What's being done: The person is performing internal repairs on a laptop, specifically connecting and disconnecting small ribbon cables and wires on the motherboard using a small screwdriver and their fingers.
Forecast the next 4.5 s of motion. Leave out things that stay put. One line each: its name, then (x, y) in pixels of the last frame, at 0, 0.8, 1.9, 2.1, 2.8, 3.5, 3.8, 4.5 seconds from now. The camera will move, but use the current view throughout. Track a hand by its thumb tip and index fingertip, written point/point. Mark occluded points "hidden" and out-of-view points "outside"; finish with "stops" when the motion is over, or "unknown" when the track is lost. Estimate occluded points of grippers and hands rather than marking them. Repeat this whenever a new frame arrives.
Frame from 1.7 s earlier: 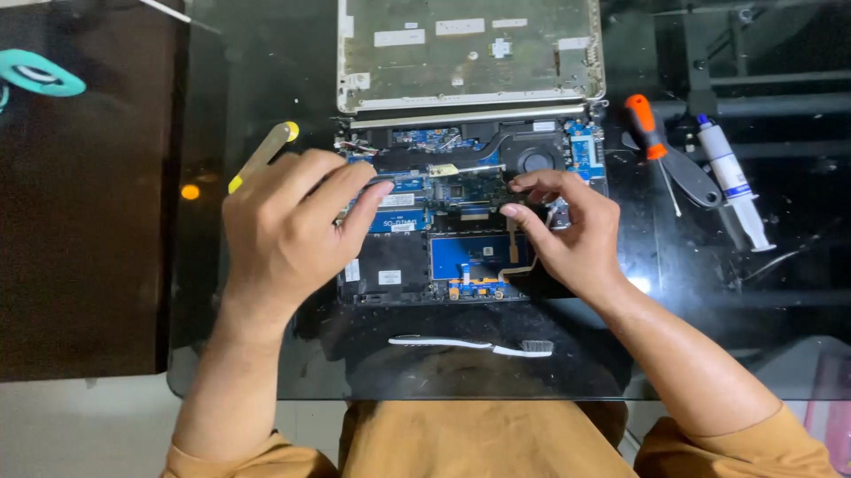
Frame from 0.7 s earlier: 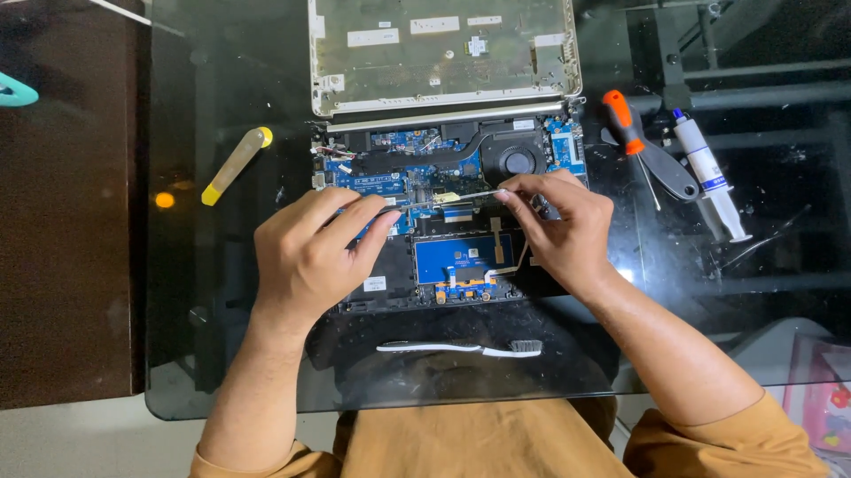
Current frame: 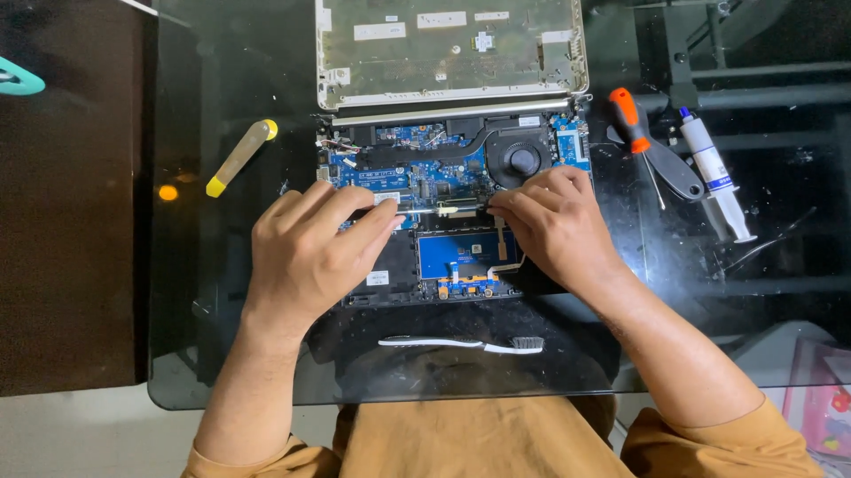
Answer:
small black-handled screwdriver with yellow tape: (428, 211) (391, 194) (357, 150) (361, 149) (367, 146) (387, 146) (394, 155) (393, 146)
left hand: (390, 215)/(395, 213) (357, 204)/(353, 192) (325, 125)/(322, 135) (331, 120)/(325, 135) (341, 127)/(339, 126) (350, 121)/(346, 122) (358, 122)/(331, 151) (373, 108)/(377, 127)
right hand: (498, 205)/(494, 202) (455, 186)/(461, 182) (415, 230)/(413, 164) (415, 233)/(412, 163) (414, 232)/(412, 162) (415, 231)/(418, 161) (415, 229)/(431, 158) (414, 231)/(431, 157)

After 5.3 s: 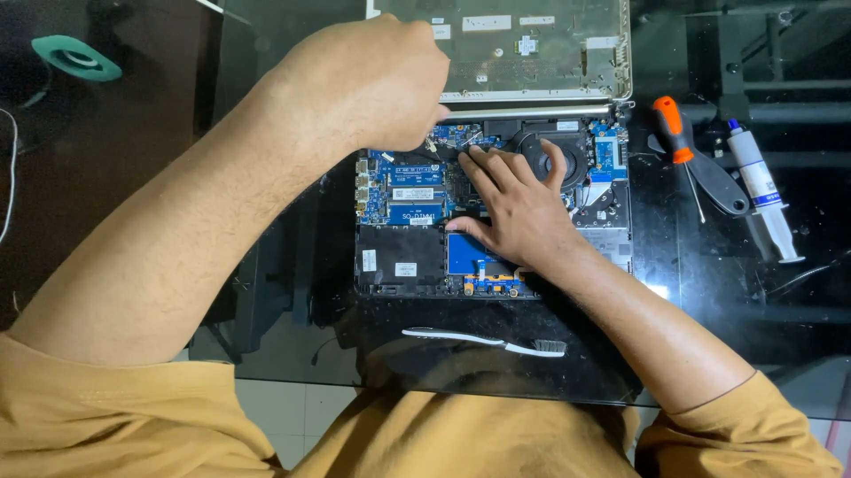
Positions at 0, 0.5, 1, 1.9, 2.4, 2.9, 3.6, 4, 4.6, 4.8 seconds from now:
small black-handled screwdriver with yellow tape: (428, 141) (433, 144) (429, 142) (429, 142) (434, 144) (434, 138) (428, 137) (444, 142) (437, 181) (441, 181)
left hand: (448, 111)/(396, 101) (432, 144)/(412, 111) (412, 116)/(431, 107) (413, 99)/(403, 114) (420, 106)/(409, 110) (412, 103)/(402, 114) (416, 116)/(385, 111) (414, 154)/(407, 145) (420, 185)/(424, 184) (421, 186)/(425, 185)
right hand: (444, 223)/(464, 154) (444, 223)/(464, 153) (443, 223)/(463, 153) (443, 224)/(463, 154) (442, 224)/(463, 153) (443, 223)/(463, 155) (445, 225)/(463, 155) (485, 165)/(506, 153) (476, 179)/(467, 167) (481, 179)/(470, 169)

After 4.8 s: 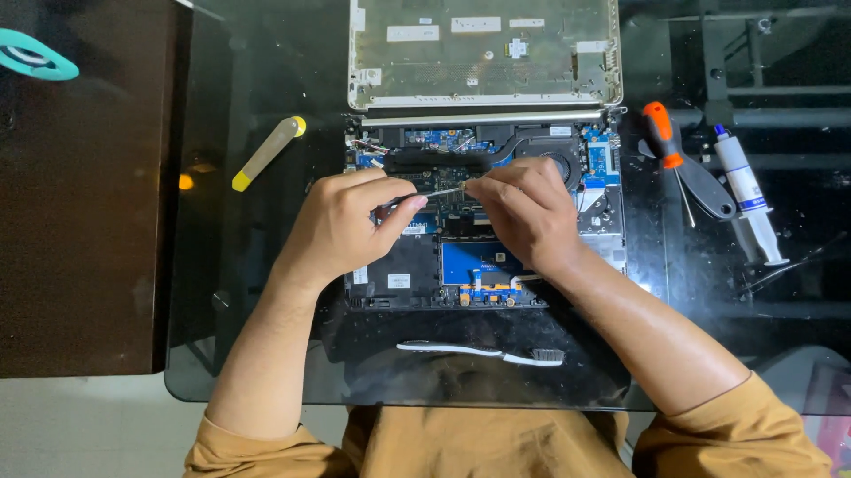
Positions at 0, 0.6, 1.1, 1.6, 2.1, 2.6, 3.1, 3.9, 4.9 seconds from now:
small black-handled screwdriver with yellow tape: (439, 193) (422, 151) (411, 178) (411, 180) (411, 179) (411, 179) (410, 183) (381, 160) (387, 135)
left hand: (419, 198)/(422, 197) (386, 167)/(390, 171) (371, 183)/(373, 184) (374, 185)/(377, 186) (374, 183)/(376, 186) (371, 183)/(376, 185) (369, 181)/(377, 193) (348, 170)/(347, 166) (368, 120)/(358, 109)
right hand: (479, 190)/(469, 180) (488, 181)/(483, 181) (500, 166)/(543, 150) (495, 171)/(531, 158) (497, 172)/(527, 163) (494, 172)/(525, 161) (493, 173)/(522, 163) (462, 196)/(489, 152) (446, 216)/(446, 148)

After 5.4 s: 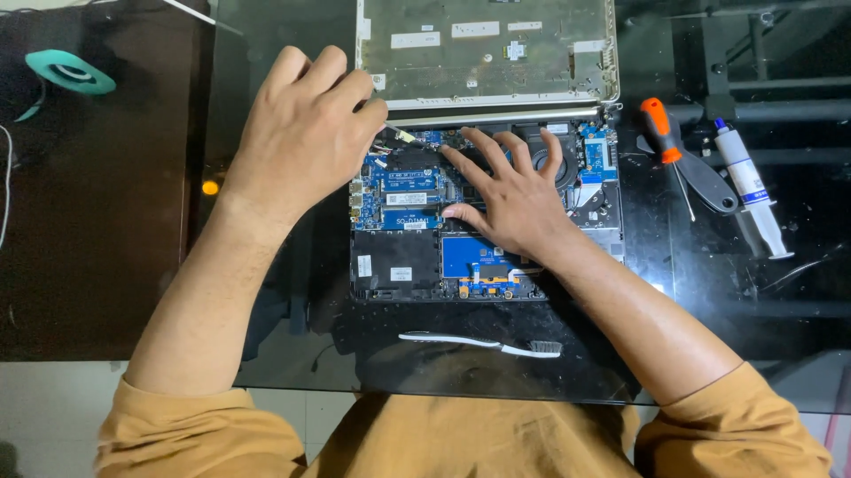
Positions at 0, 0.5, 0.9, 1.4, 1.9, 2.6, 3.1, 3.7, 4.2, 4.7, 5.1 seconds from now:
small black-handled screwdriver with yellow tape: (395, 130) (417, 133) (420, 127) (420, 123) (423, 123) (421, 120) (420, 123) (424, 128) (419, 125) (418, 125) (405, 115)
left hand: (369, 102)/(371, 104) (389, 99)/(404, 105) (397, 83)/(388, 105) (415, 105)/(394, 81) (427, 98)/(384, 78) (397, 87)/(394, 113) (412, 105)/(390, 110) (420, 103)/(393, 113) (408, 106)/(389, 103) (416, 118)/(370, 122) (378, 107)/(362, 110)
right hand: (443, 210)/(444, 146) (445, 212)/(446, 148) (444, 214)/(447, 147) (443, 214)/(444, 148) (441, 219)/(444, 148) (441, 219)/(444, 148) (441, 221)/(444, 149) (441, 221)/(444, 149) (481, 177)/(470, 140) (499, 164)/(493, 135) (502, 168)/(497, 133)

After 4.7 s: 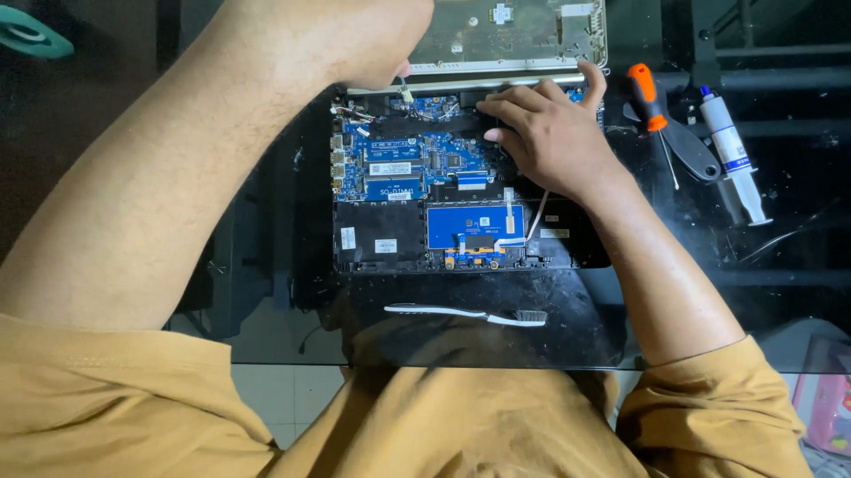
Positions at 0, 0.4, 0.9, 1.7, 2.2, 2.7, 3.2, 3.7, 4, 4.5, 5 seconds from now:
small black-handled screwdriver with yellow tape: (404, 89) (391, 74) (417, 135) (425, 161) (399, 136) (413, 152) (421, 154) (426, 156) (431, 157) (409, 133) (297, 113)
left hand: (402, 82)/(353, 85) (361, 65)/(345, 68) (380, 148)/(374, 159) (401, 165)/(390, 184) (351, 135)/(329, 186) (361, 144)/(344, 191) (370, 142)/(368, 190) (380, 150)/(382, 202) (388, 154)/(389, 208) (367, 140)/(382, 182) (267, 130)/(253, 111)
right hand: (488, 134)/(482, 104) (491, 138)/(485, 101) (464, 151)/(459, 129) (463, 154)/(450, 159) (519, 110)/(518, 111) (503, 122)/(509, 122) (504, 125)/(507, 123) (507, 122)/(510, 122) (509, 123)/(511, 120) (455, 164)/(467, 127) (432, 201)/(439, 139)

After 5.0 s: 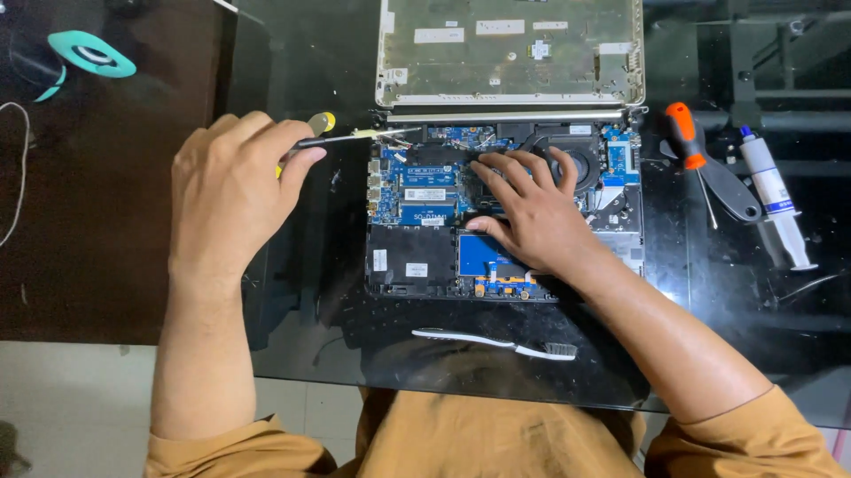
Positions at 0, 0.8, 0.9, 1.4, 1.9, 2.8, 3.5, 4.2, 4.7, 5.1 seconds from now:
small black-handled screwdriver with yellow tape: (343, 137) (367, 145) (367, 145) (368, 145) (368, 142) (430, 174) (444, 186) (447, 195) (451, 197) (429, 178)
left hand: (314, 152)/(302, 133) (341, 129)/(335, 122) (339, 128)/(335, 123) (342, 127)/(336, 122) (343, 127)/(338, 115) (401, 174)/(395, 166) (411, 187)/(419, 188) (424, 199)/(426, 188) (430, 203)/(434, 192) (404, 185)/(402, 172)
right hand: (467, 225)/(476, 165) (464, 227)/(476, 166) (464, 226)/(476, 164) (463, 227)/(476, 165) (463, 227)/(475, 165) (494, 184)/(505, 180) (524, 176)/(543, 155) (520, 186)/(538, 151) (518, 188)/(534, 151) (493, 186)/(504, 162)

